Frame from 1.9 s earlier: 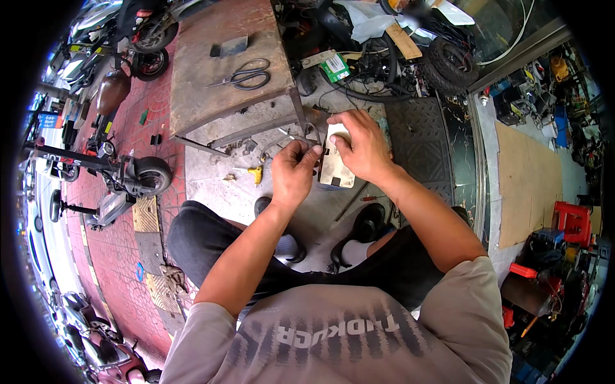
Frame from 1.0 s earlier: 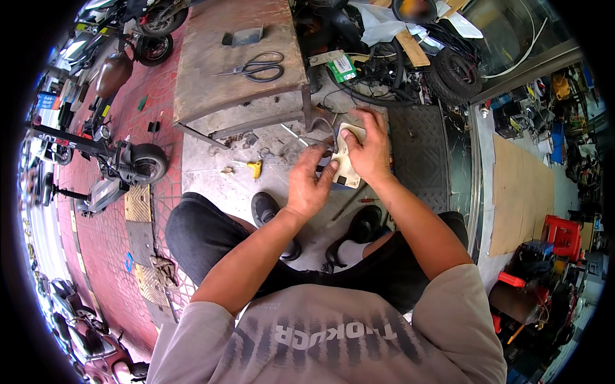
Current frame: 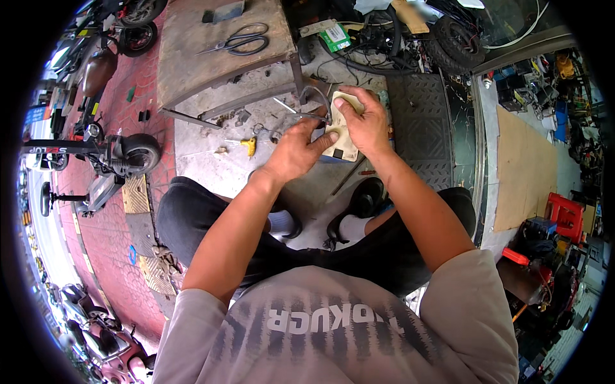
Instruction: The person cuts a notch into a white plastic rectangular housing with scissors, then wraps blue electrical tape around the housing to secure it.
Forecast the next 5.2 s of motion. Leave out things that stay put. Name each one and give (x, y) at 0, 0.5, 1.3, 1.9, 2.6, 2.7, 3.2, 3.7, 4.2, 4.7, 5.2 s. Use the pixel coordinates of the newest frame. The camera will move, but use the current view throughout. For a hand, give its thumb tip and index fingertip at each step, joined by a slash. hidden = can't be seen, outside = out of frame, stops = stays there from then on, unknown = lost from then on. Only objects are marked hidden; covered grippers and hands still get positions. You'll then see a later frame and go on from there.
left hand: (335, 137)/(324, 124) (338, 137)/(318, 113) (336, 152)/(321, 131) (336, 143)/(326, 130) (343, 142)/(324, 122) (344, 143)/(325, 124) (339, 146)/(314, 145) (336, 151)/(308, 153) (332, 184)/(348, 146) (341, 184)/(346, 149) (340, 185)/(348, 149)
right hand: (338, 102)/(343, 90) (337, 100)/(358, 86) (339, 112)/(357, 90) (345, 105)/(357, 88) (344, 101)/(370, 82) (346, 105)/(374, 87) (347, 148)/(352, 150) (346, 155)/(347, 151) (345, 150)/(354, 144) (346, 99)/(353, 98) (337, 102)/(338, 99)

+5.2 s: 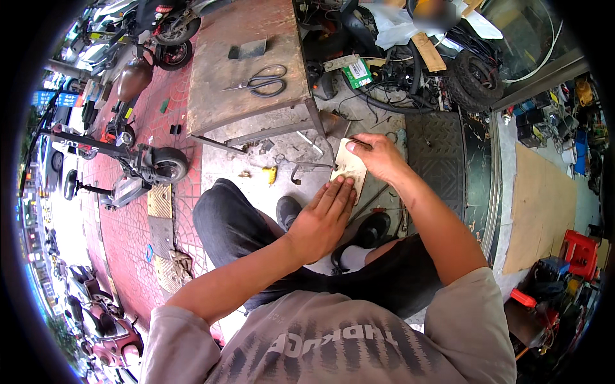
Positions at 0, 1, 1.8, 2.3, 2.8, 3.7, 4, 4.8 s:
blue battery pack with cream top and black cable: (349, 170) (350, 169) (346, 167) (348, 166) (345, 175) (344, 181) (342, 181) (342, 186)
left hand: (341, 223)/(352, 192) (341, 221)/(352, 191) (338, 222)/(351, 187) (345, 216)/(353, 186) (329, 195)/(329, 185) (341, 162)/(341, 152) (336, 163)/(339, 152) (341, 165)/(336, 161)
right hand: (348, 145)/(351, 141) (353, 141)/(354, 142) (347, 135)/(353, 134) (359, 148)/(370, 131) (344, 180)/(348, 167) (344, 187)/(349, 166) stops

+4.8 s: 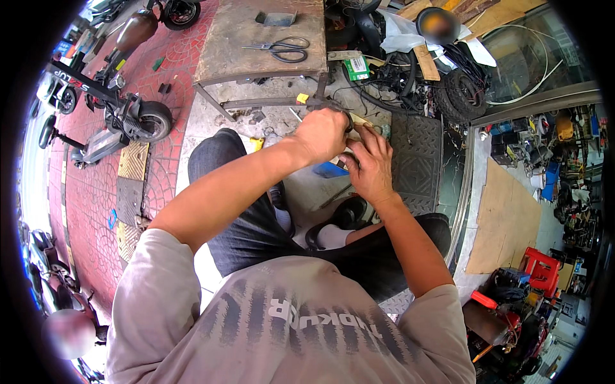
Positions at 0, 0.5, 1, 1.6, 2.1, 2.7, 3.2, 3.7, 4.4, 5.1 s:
blue battery pack with cream top and black cable: (340, 156) (342, 154) (345, 149) (347, 146) (348, 147) (347, 147) (347, 147) hidden hidden (351, 145)
left hand: (342, 137)/(338, 133) (342, 133)/(343, 127) (339, 132)/(337, 127) (340, 139)/(338, 135) (338, 144)/(335, 136) (338, 142)/(337, 136) (335, 143)/(333, 138) (393, 129)/(392, 116) (464, 161)/(458, 154) (336, 16)/(329, 31)
right hand: (344, 157)/(348, 141) (344, 154)/(358, 125) (344, 157)/(350, 125) (345, 156)/(353, 124) (345, 156)/(346, 130) (347, 155)/(346, 129) (346, 155)/(359, 120) (351, 149)/(360, 125) (409, 125)/(410, 121) (407, 125)/(405, 126)

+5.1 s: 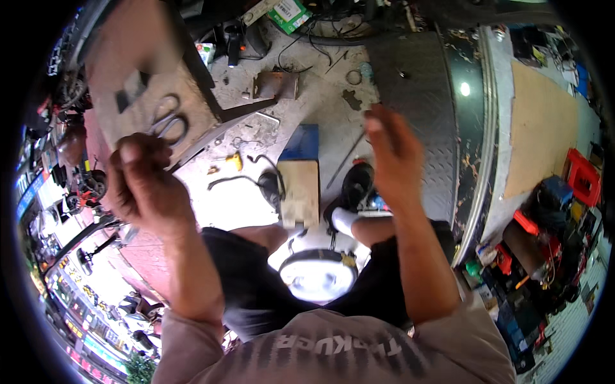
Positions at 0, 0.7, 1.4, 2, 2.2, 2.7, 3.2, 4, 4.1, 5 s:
left hand: (128, 156)/(151, 152) (165, 320)/(170, 323) (141, 212)/(152, 207) (559, 157)/(554, 163) (589, 144)/(587, 148) unknown
right hand: (369, 124)/(371, 112) (438, 353)/(431, 355) (410, 365)/(403, 360) (518, 293)/(509, 292) (561, 272)/(555, 270) (566, 252)/(557, 261) (590, 214)/(584, 218) (594, 184)/(593, 183) (595, 187)/(593, 186) (599, 248)/(597, 244)

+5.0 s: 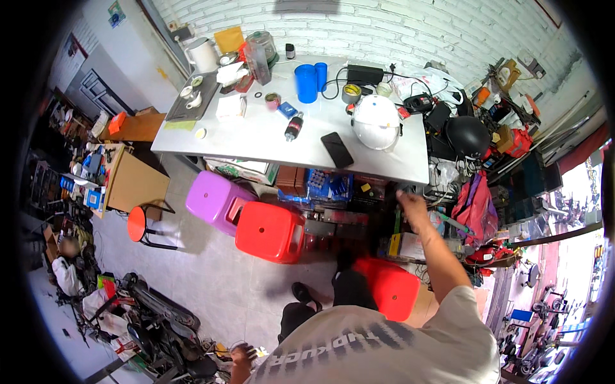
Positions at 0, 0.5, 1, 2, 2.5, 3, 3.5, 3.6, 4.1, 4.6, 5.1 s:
roll of whitish tape: (383, 89) (387, 88) (390, 83) (452, 374) outside (444, 338) (479, 337) (487, 346) (471, 330) (518, 316) (529, 301)
left hand: (242, 342)/(247, 341) (285, 338)/(288, 338) (276, 339)/(278, 339) (426, 345)/(443, 340) outside (442, 334)/(441, 326) (475, 335)/(472, 328) (483, 342)/(482, 333) (472, 329)/(470, 322) (514, 311)/(511, 312) (530, 298)/(527, 299)
right hand: (399, 192)/(398, 200) (391, 87)/(395, 98) (388, 83)/(390, 93) (449, 374)/(441, 364) outside outside outside outside outside outside (480, 377)/(479, 379)

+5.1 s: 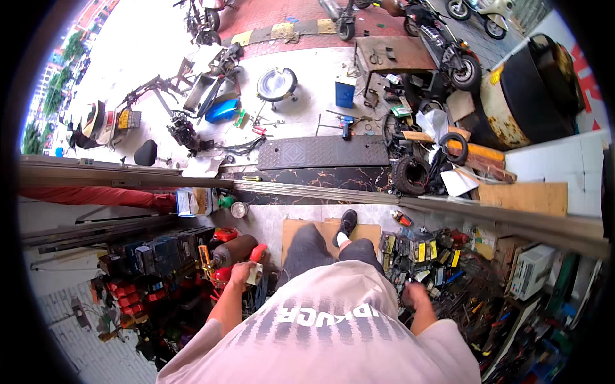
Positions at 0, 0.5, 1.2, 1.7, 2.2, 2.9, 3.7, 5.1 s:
roll of whitish tape: (254, 274) (219, 214) (300, 19) hidden hidden hidden (328, 57) (332, 62)
left hand: (252, 261)/(256, 264) (219, 209)/(218, 210) (298, 17)/(298, 20) (331, 50)/(328, 53) (287, 73)/(284, 74) (296, 85)/(297, 88) (331, 50)/(329, 54) (327, 61)/(335, 59)
right hand: (407, 281)/(406, 287) (390, 133)/(390, 138) (348, 118)/(348, 123) (336, 70)/(338, 77) (310, 58)/(316, 66) (312, 72)/(315, 77) (319, 60)/(331, 60) (329, 68)/(336, 63)

